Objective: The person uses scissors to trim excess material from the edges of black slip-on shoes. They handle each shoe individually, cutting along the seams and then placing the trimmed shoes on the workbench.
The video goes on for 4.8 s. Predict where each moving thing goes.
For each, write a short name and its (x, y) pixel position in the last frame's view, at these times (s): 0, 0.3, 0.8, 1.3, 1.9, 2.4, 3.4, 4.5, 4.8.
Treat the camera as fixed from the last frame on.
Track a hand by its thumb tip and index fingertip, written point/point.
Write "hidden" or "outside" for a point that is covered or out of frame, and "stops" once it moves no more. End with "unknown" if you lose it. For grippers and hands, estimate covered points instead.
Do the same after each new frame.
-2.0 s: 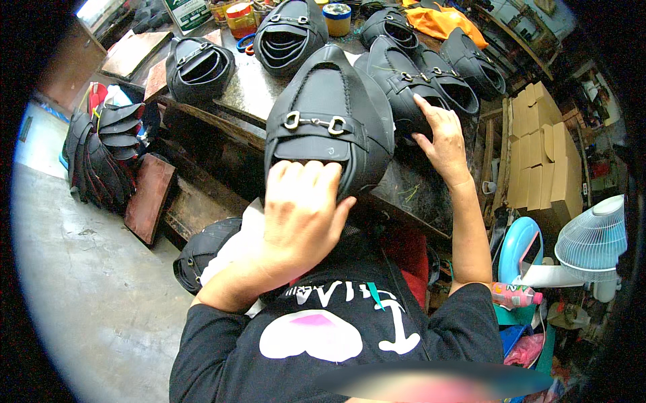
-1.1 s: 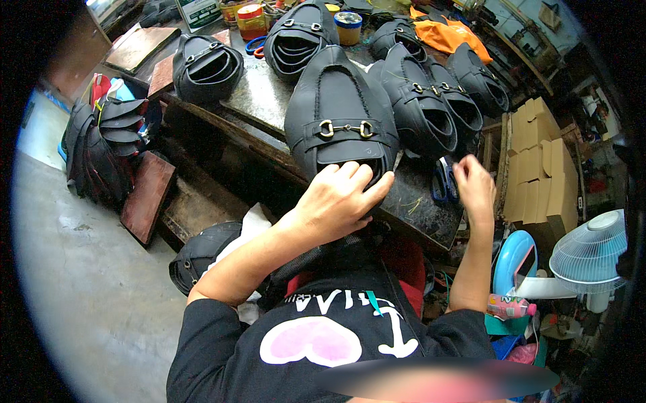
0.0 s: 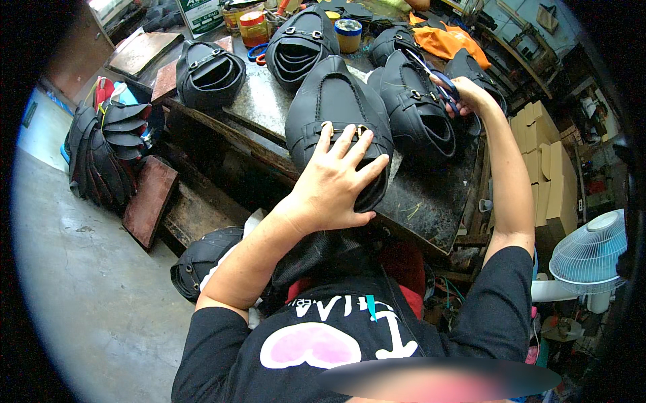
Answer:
stack of black loafer uppers: (337, 126) (337, 128) (339, 135) (339, 135) (341, 143) (370, 140) (382, 143) (347, 156) (352, 156)
blue-handled scissors: (438, 83) (449, 82) (452, 212) stops
left hand: (368, 211)/(386, 157) (366, 210)/(385, 156) (366, 181)/(356, 138) (286, 150)/(302, 138) (314, 154)/(317, 144) (338, 156)/(350, 151) (363, 175)/(366, 158) (327, 183)/(326, 168) (324, 181)/(325, 172)
right hand: (430, 77)/(446, 97) (437, 80)/(449, 95) (458, 221)/(465, 210) (385, 225)/(399, 179) (362, 206)/(366, 175) (434, 205)/(433, 183) (428, 224)/(440, 212) (385, 232)/(402, 213) (384, 235)/(403, 213)

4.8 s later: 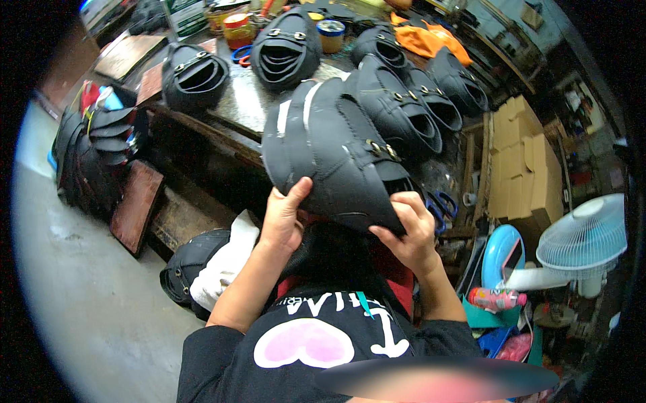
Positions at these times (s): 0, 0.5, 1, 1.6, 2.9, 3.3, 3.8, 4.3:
stack of black loafer uppers: (335, 153) (345, 153) (348, 154) (322, 158) (291, 141) (318, 136) (323, 148) (347, 146)
left hand: (309, 179)/(309, 170) (329, 177)/(330, 161) (336, 185)/(338, 169) (270, 195)/(274, 174) (245, 184)/(249, 154) (273, 171)/(283, 147) (321, 177)/(326, 163) (319, 166)/(335, 157)
right hand: (369, 229)/(387, 207) (397, 215)/(411, 198) (400, 225)/(410, 208) (387, 235)/(404, 210) (449, 140)/(447, 111) (440, 128)/(447, 106) (379, 206)/(389, 174) (387, 215)/(395, 186)

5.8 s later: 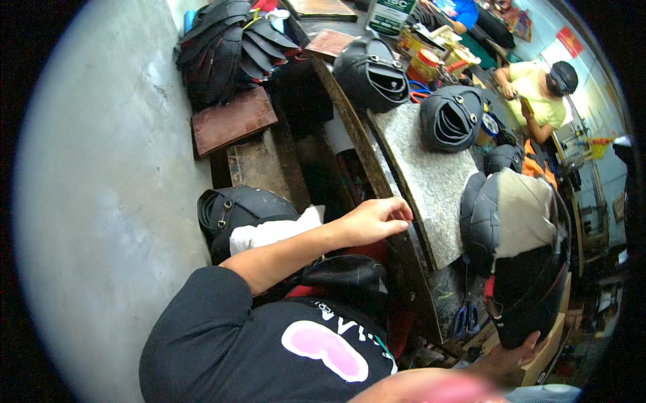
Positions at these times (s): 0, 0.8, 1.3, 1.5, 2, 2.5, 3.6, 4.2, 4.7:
stack of black loafer uppers: (527, 254) (528, 262) (526, 259) (528, 218) (390, 68) (387, 71) hidden (387, 86) (387, 86)
black loafer upper with buckle: hidden hidden hidden hidden hidden (457, 104) (432, 219) (428, 221) (432, 216)
second stack of black loafer uppers: (240, 215) (240, 215) (240, 215) (240, 215) (240, 215) (240, 215) (240, 215) (249, 210) (258, 210)
left hand: (406, 227)/(409, 219) (389, 129)/(388, 91) (397, 135)/(399, 100) (402, 141)/(399, 104) (362, 134)/(348, 95) (381, 116)/(385, 81) (373, 214)/(381, 197) (225, 215)/(240, 179) (249, 220)/(282, 189)
right hand: (537, 333)/(543, 332) (534, 337)/(544, 337) (532, 338)/(544, 334) (537, 296)/(550, 292) (375, 101)/(382, 92) (463, 124)/(476, 112) (426, 273)/(434, 261) (426, 270)/(434, 260) (423, 275)/(430, 267)

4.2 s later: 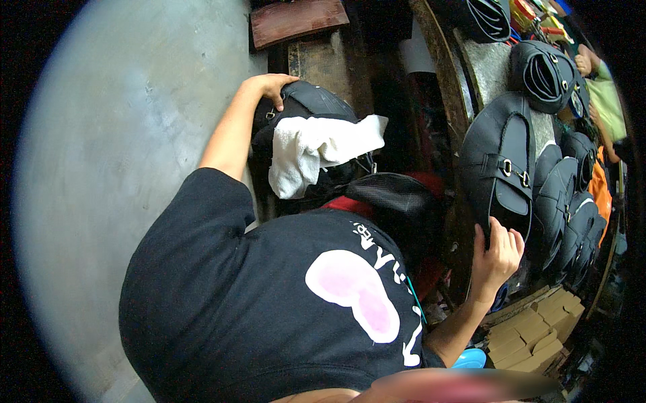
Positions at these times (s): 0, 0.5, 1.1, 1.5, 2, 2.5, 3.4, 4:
black loafer upper with buckle: (500, 169) (506, 166) (510, 171) (515, 169) (512, 161) (516, 167) (516, 167) hidden
second stack of black loafer uppers: (303, 109) (317, 108) (326, 100) (325, 85) (322, 88) (328, 89) (436, 46) (560, 203)
left hand: (275, 111)/(299, 77) (302, 119)/(344, 94) (324, 92)/(325, 69) (326, 58)/(304, 48) (300, 60)/(294, 77) (304, 68)/(307, 78) outside (535, 143)/(536, 154)
right hand: (482, 224)/(492, 216) (477, 229)/(488, 222) (470, 228)/(482, 228) (478, 221)/(494, 216) (489, 217)/(507, 199) (413, 187)/(421, 160) (441, 272)/(477, 247) (473, 274)/(517, 279)

